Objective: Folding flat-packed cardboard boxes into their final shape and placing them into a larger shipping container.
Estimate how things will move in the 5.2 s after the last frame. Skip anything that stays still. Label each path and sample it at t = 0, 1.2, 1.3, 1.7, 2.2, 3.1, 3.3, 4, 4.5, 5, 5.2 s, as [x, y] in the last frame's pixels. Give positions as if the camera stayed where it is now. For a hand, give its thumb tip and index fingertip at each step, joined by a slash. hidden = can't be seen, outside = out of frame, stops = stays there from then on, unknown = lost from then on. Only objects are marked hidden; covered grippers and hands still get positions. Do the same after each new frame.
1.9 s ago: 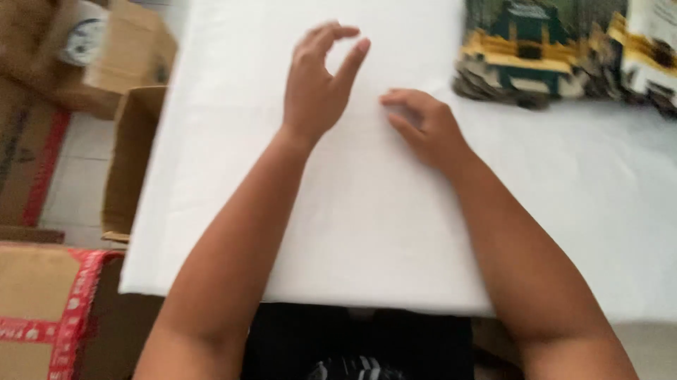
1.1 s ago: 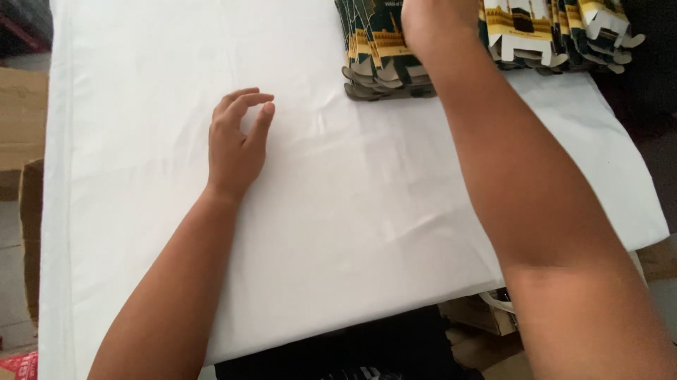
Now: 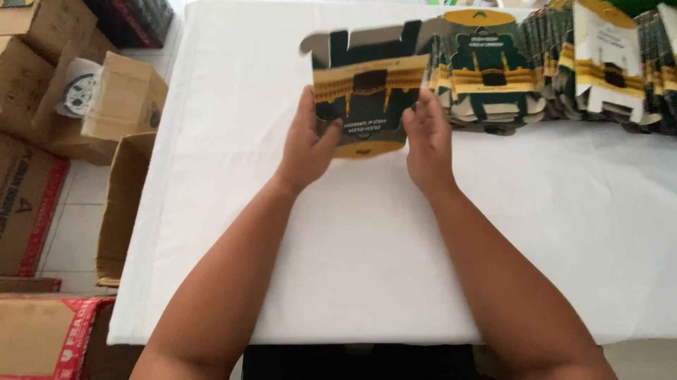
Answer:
green and gold cardboard gift box: [370, 90] [379, 109] [378, 116] [383, 112] [375, 130] [371, 119] [371, 120] [374, 122] [354, 127] [385, 121] [375, 117]
left hand: [346, 121]/[339, 96] [384, 168]/[348, 89] [392, 172]/[355, 83] [388, 163]/[358, 97] [342, 144]/[356, 117] [356, 124]/[371, 104] [372, 165]/[380, 121] [361, 162]/[355, 152] [330, 157]/[303, 79] [380, 149]/[370, 120] [367, 166]/[372, 121]
right hand: [413, 117]/[411, 95] [392, 145]/[407, 99] [393, 143]/[413, 97] [394, 147]/[401, 121] [391, 143]/[383, 114] [381, 158]/[392, 136] [365, 164]/[394, 136] [379, 158]/[382, 142] [363, 175]/[395, 149] [395, 140]/[392, 124] [391, 166]/[386, 138]

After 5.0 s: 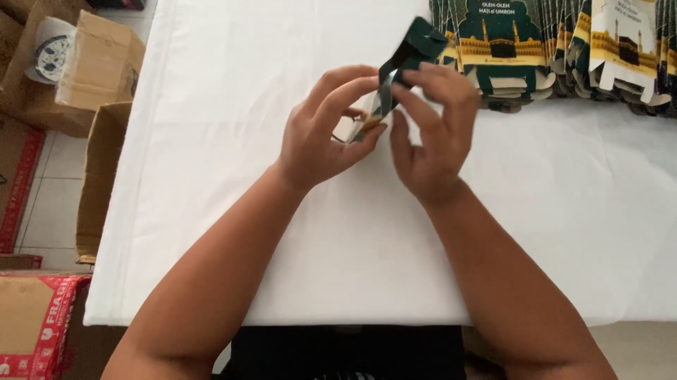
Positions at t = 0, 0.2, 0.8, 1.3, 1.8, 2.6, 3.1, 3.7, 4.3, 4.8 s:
green and gold cardboard gift box: [389, 84] [379, 78] [374, 88] [370, 81] [381, 81] [388, 95] [388, 95] [377, 93] [371, 96] [373, 62]
left hand: [382, 119]/[373, 83] [368, 136]/[375, 84] [366, 135]/[369, 125] [374, 136]/[361, 116] [349, 97]/[342, 80] [375, 120]/[341, 116] [370, 115]/[340, 112] [379, 109]/[384, 86] [378, 108]/[380, 107] [348, 87]/[343, 50]
right hand: [400, 106]/[397, 88] [395, 135]/[390, 104] [385, 127]/[399, 120] [377, 143]/[376, 121] [433, 96]/[426, 78] [390, 96]/[390, 97] [391, 106]/[393, 95] [395, 97]/[394, 85] [396, 95]/[391, 95] [403, 89]/[409, 67]

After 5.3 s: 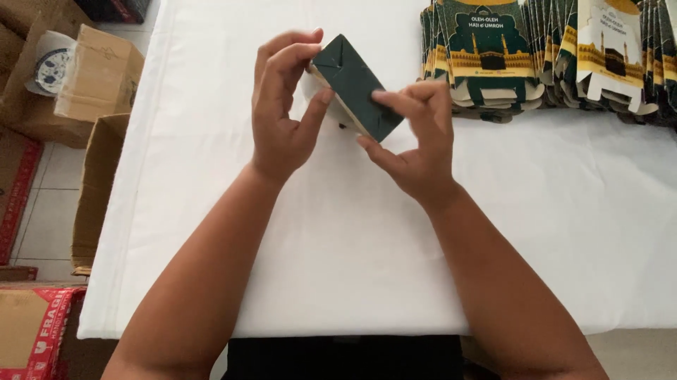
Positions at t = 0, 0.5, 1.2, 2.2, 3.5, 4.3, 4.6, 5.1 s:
green and gold cardboard gift box: [354, 89] [358, 96] [380, 118] [384, 114] [370, 102] [381, 63] [359, 101] [352, 100]
left hand: [327, 86]/[315, 48] [375, 144]/[353, 93] [376, 169]/[377, 130] [387, 157]/[379, 109] [370, 133]/[352, 91] [338, 88]/[290, 44] [369, 119]/[318, 35] [373, 141]/[329, 52]
right hand: [360, 134]/[387, 93] [381, 129]/[379, 109] [415, 109]/[412, 93] [400, 114]/[406, 71] [379, 132]/[399, 92] [432, 80]/[439, 75] [414, 90]/[409, 70] [410, 98]/[398, 90]

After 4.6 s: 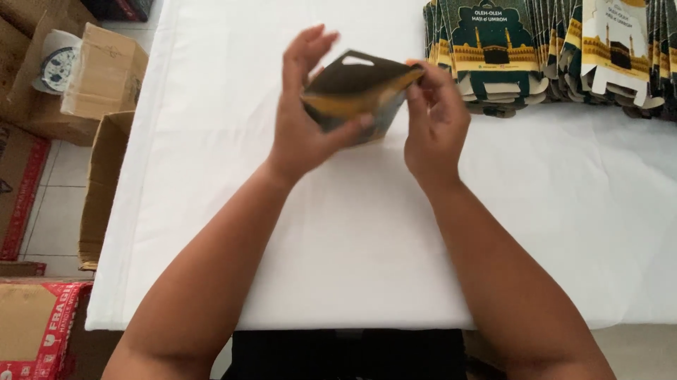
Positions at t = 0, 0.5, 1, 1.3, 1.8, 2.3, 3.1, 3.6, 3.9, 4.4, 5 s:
left hand: [369, 114]/[318, 30] [374, 136]/[330, 48] [373, 140]/[336, 58] [371, 137]/[335, 58] [374, 140]/[335, 57] [379, 144]/[332, 53] [348, 106]/[339, 97] [351, 102]/[337, 86] [352, 101]/[337, 84] [350, 99]/[346, 84] [353, 101]/[317, 47]
right hand: [414, 86]/[410, 65] [411, 93]/[398, 85] [408, 124]/[404, 119] [385, 142]/[370, 127] [415, 137]/[420, 111] [402, 108]/[401, 97] [381, 112]/[380, 87] [388, 105]/[400, 73] [389, 104]/[398, 73] [384, 104]/[399, 73] [387, 107]/[412, 65]

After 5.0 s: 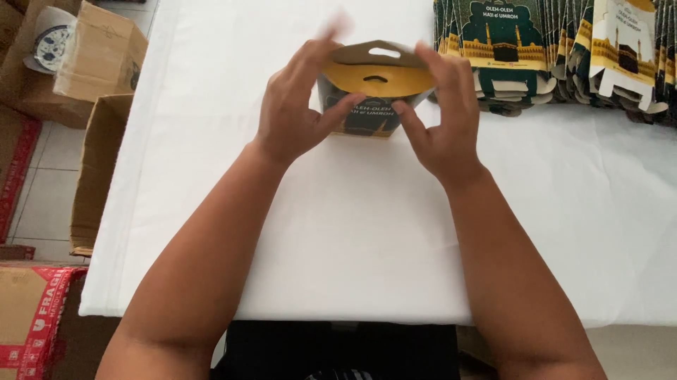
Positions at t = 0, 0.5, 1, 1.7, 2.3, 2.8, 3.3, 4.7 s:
green and gold cardboard gift box: [373, 90] [371, 93] [385, 94] [349, 60] [56, 122] hidden hidden hidden
left hand: [364, 91]/[330, 33] [372, 90]/[377, 82] [376, 90]/[377, 70] [315, 98]/[306, 70] [25, 135]/outside [197, 42]/[174, 23] [362, 112]/[356, 90] [330, 59]/[349, 65]
right hand: [398, 100]/[426, 57] [363, 107]/[376, 59] [405, 90]/[413, 63] [381, 93]/[454, 44] [358, 137]/[374, 67] [355, 130]/[371, 70] [409, 78]/[406, 84] [530, 4]/[539, 8]

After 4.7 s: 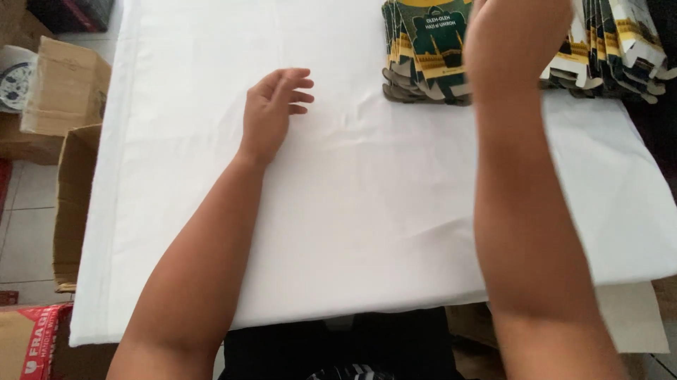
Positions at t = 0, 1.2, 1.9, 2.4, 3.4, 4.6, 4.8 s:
green and gold cardboard gift box: [450, 38] [341, 69] [344, 78] [347, 93] [346, 85] stops
left hand: [291, 71]/[310, 75] [332, 113]/[303, 57] [352, 119]/[302, 51] [315, 114]/[323, 82] [329, 111]/[341, 79] [325, 118]/[322, 112] [325, 120]/[316, 98]
right hand: [464, 5]/[471, 8] [368, 105]/[366, 65] [364, 114]/[402, 68] [360, 108]/[349, 77] [346, 126]/[368, 100] [344, 121]/[342, 106] [342, 132]/[346, 107]

